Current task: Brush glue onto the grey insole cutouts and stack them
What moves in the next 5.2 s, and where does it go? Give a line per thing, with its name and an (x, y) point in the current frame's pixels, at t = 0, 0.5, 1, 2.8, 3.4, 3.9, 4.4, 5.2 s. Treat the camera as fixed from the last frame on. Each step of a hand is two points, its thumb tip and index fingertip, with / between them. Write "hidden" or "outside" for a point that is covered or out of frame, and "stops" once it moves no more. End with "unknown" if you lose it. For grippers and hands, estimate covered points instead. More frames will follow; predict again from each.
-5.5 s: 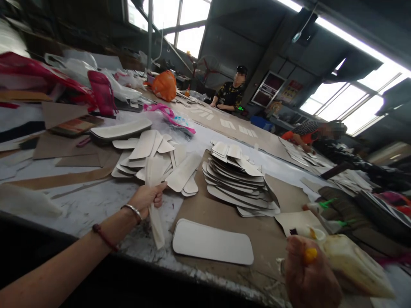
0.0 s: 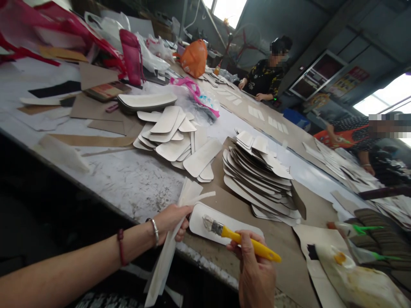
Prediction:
yellow-handled glue brush: (282, 241) (229, 236) (265, 256) (244, 261) (277, 267) (250, 261) (217, 254) (222, 258)
bundle of white strips: (173, 237) (172, 235) (175, 233) (172, 233) (173, 233) (169, 236) (163, 252) (175, 264)
left hand: (198, 205)/(187, 218) (195, 208)/(188, 219) (201, 214)/(188, 224) (198, 215)/(190, 225) (199, 215)/(185, 228) (199, 213)/(186, 224) (195, 234)/(188, 248) (205, 243)/(198, 264)

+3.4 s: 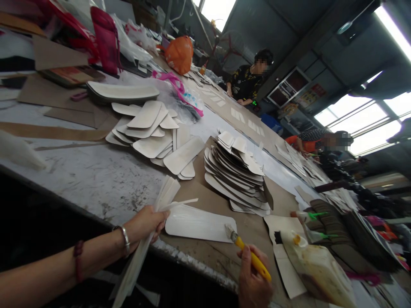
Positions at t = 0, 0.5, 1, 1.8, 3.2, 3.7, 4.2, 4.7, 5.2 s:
yellow-handled glue brush: (247, 252) (224, 249) (193, 245) (197, 248) (201, 224) (182, 210) (180, 209) (226, 232) (224, 227)
bundle of white strips: (149, 231) (145, 234) (136, 249) (149, 260) (140, 227) (135, 225) (138, 226) (138, 229) (143, 226)
single white strip: hidden hidden hidden (189, 215) (202, 244) (203, 234) (198, 232) (200, 224) (197, 222)
left hand: (178, 211)/(162, 224) (177, 209)/(164, 220) (171, 227)/(164, 242) (182, 236)/(173, 257) (166, 216)/(160, 217) (168, 212)/(160, 216) (169, 211)/(162, 215) (170, 213)/(162, 215) (173, 214)/(152, 226)

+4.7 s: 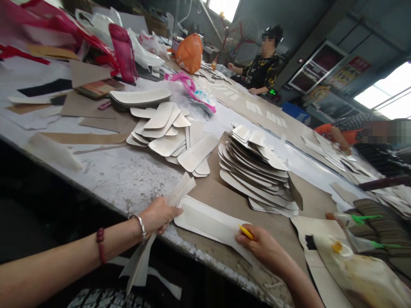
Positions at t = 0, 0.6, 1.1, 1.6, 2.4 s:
left hand: (186, 210)/(179, 212) (189, 212)/(169, 222) (191, 212)/(171, 223) (187, 213)/(169, 224) (186, 211)/(171, 221)
right hand: (237, 234)/(241, 243) (244, 230)/(243, 232) (243, 230)/(243, 232) (244, 230)/(243, 231) (253, 231)/(254, 234)

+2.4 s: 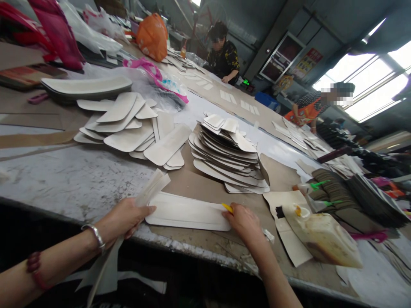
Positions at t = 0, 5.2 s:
yellow-handled glue brush: (228, 209) (234, 238)
grey insole cutout: (189, 212) (143, 139)
single white strip: (191, 210) (143, 139)
right hand: (229, 212)/(230, 215) (250, 217)/(233, 220)

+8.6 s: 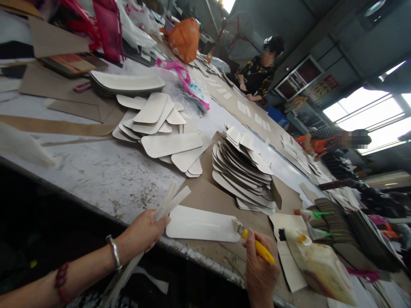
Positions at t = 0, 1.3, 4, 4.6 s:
yellow-handled glue brush: (253, 241) (217, 246) (191, 210) (243, 236)
single white strip: hidden hidden (196, 226) (207, 226)
right hand: (250, 234)/(248, 236) (209, 224)/(202, 233) (186, 216)/(187, 220) (235, 234)/(236, 244)

